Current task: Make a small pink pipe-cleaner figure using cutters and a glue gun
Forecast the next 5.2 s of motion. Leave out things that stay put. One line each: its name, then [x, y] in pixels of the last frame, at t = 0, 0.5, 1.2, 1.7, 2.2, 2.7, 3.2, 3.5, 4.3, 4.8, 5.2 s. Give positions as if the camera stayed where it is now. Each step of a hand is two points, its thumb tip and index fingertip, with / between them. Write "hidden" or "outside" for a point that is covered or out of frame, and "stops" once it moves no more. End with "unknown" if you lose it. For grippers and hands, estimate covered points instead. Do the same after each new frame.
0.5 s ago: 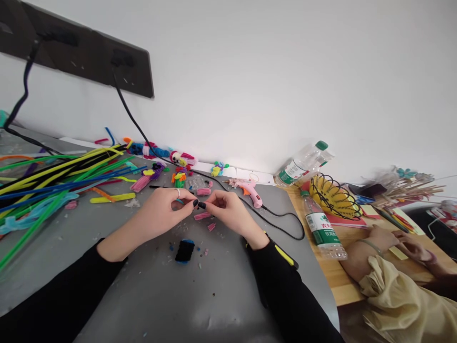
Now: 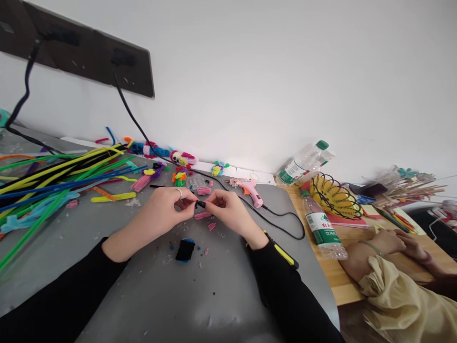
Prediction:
left hand: [195, 204]/[196, 207] [195, 201]/[203, 202] [199, 213]/[209, 219] [193, 205]/[202, 208] [200, 209]/[197, 217] [199, 201]/[191, 211] [197, 196]/[189, 214] [199, 201]/[203, 207] [200, 204]/[199, 212] stops
right hand: [201, 204]/[208, 209] [201, 203]/[210, 209] [212, 217]/[219, 218] [204, 219]/[213, 219] [199, 216]/[211, 216] [205, 207]/[212, 211] [207, 198]/[208, 205] [209, 196]/[211, 207] stops

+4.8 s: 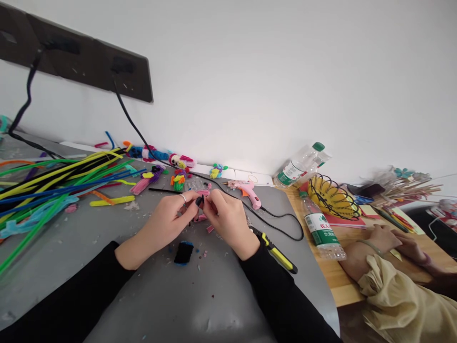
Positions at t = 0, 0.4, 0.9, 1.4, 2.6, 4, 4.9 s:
left hand: [199, 200]/[196, 213] [199, 203]/[195, 214] [202, 200]/[201, 213] [200, 204]/[200, 213] [197, 214]/[191, 223] [194, 230]/[190, 242] [194, 228]/[186, 236]
right hand: [207, 198]/[209, 209] [208, 198]/[210, 208] [206, 202]/[209, 210] [203, 202]/[207, 211] [196, 216]/[209, 218] [198, 233]/[210, 230] [196, 228]/[210, 225]

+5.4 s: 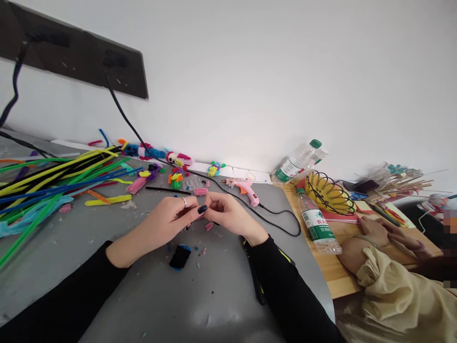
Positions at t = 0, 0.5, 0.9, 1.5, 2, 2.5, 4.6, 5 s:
yellow and black cutters: [257, 261] [257, 261] [257, 261] [257, 261] [251, 249] [279, 203] [77, 190] [77, 190]
left hand: [203, 207]/[187, 221] [185, 186]/[181, 208] [201, 200]/[199, 216] [199, 203]/[200, 212] [195, 214]/[194, 216] [189, 211]/[190, 217] [192, 205]/[197, 207] [196, 212]/[197, 216]
right hand: [194, 217]/[209, 215] [196, 203]/[205, 211] [201, 201]/[208, 210] [204, 197]/[208, 206] [257, 264]/[254, 235] [278, 215]/[280, 194] [218, 176]/[213, 173] [247, 189]/[249, 193]

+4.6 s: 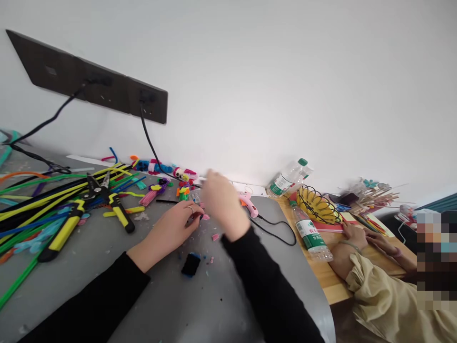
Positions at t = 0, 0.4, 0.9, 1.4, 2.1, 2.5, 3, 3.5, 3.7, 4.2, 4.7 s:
pink glue gun: [246, 201] [244, 197] [247, 190] [245, 187] [240, 189] [240, 189] [238, 189] [238, 191] [237, 191] [228, 197] [224, 199]
folded pink pipe-cleaner piece: [206, 203] [206, 203] [207, 203] [205, 199] [192, 192] [180, 193] [182, 197] [207, 218] stops
left hand: [201, 216]/[204, 218] [204, 222]/[203, 226] [203, 205]/[205, 205] [202, 200]/[198, 200] [194, 192]/[193, 186] [191, 192]/[183, 193] [190, 198]/[190, 195] [202, 218]/[210, 211] [199, 214]/[202, 214] [196, 218]/[193, 219] [198, 220]/[196, 219]
right hand: [222, 189]/[217, 186] [246, 201]/[248, 205] [253, 194]/[254, 198] [242, 194]/[246, 194] [239, 197]/[246, 201] [238, 198]/[246, 202] [237, 199]/[244, 201] [235, 200]/[245, 201] [233, 201]/[244, 202] [235, 205]/[235, 203] [233, 207]/[233, 207]

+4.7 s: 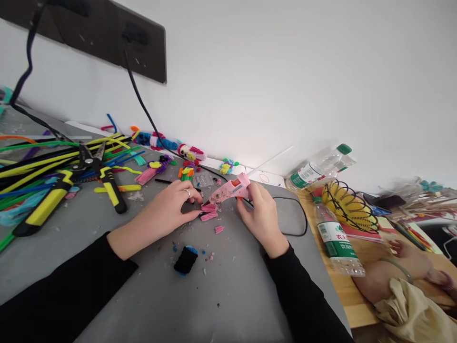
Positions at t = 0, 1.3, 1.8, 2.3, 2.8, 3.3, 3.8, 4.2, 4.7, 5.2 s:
pink glue gun: [233, 188] [235, 187] [237, 186] [238, 186] [240, 186] [241, 186] [242, 186] [242, 185] [252, 180] [258, 189]
left hand: [200, 208]/[199, 205] [203, 209]/[201, 204] [203, 208]/[201, 205] [202, 208]/[200, 206] [202, 208]/[200, 206] [201, 208]/[199, 207] [201, 208]/[199, 206] [202, 208]/[199, 206] [202, 208]/[200, 205] [206, 217]/[203, 221]
right hand: [243, 197]/[243, 198] [246, 197]/[245, 197] [248, 197]/[245, 194] [249, 196]/[246, 192] [251, 196]/[249, 196] [252, 196]/[252, 197] [253, 196]/[253, 197] [253, 195]/[253, 197] [255, 191]/[259, 185] [256, 191]/[264, 189]

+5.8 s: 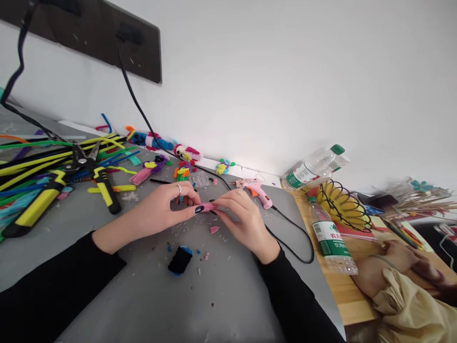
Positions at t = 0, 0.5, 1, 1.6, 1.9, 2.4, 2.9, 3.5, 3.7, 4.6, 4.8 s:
left hand: [199, 206]/[196, 210] [191, 185]/[191, 186] [196, 197]/[190, 212] [196, 199]/[188, 217] [194, 200]/[186, 216] [194, 206]/[198, 206] [194, 207]/[196, 209] [194, 206]/[195, 210] [194, 206]/[195, 209] [193, 206]/[190, 213] [194, 207]/[190, 213]
right hand: [216, 209]/[210, 207] [217, 200]/[210, 203] [215, 199]/[208, 204] [214, 203]/[205, 205] [209, 211]/[204, 206] [207, 209]/[203, 207] [206, 209]/[202, 210] [207, 209]/[202, 205] [206, 209]/[203, 208] [205, 209]/[204, 214] [204, 209]/[206, 216]

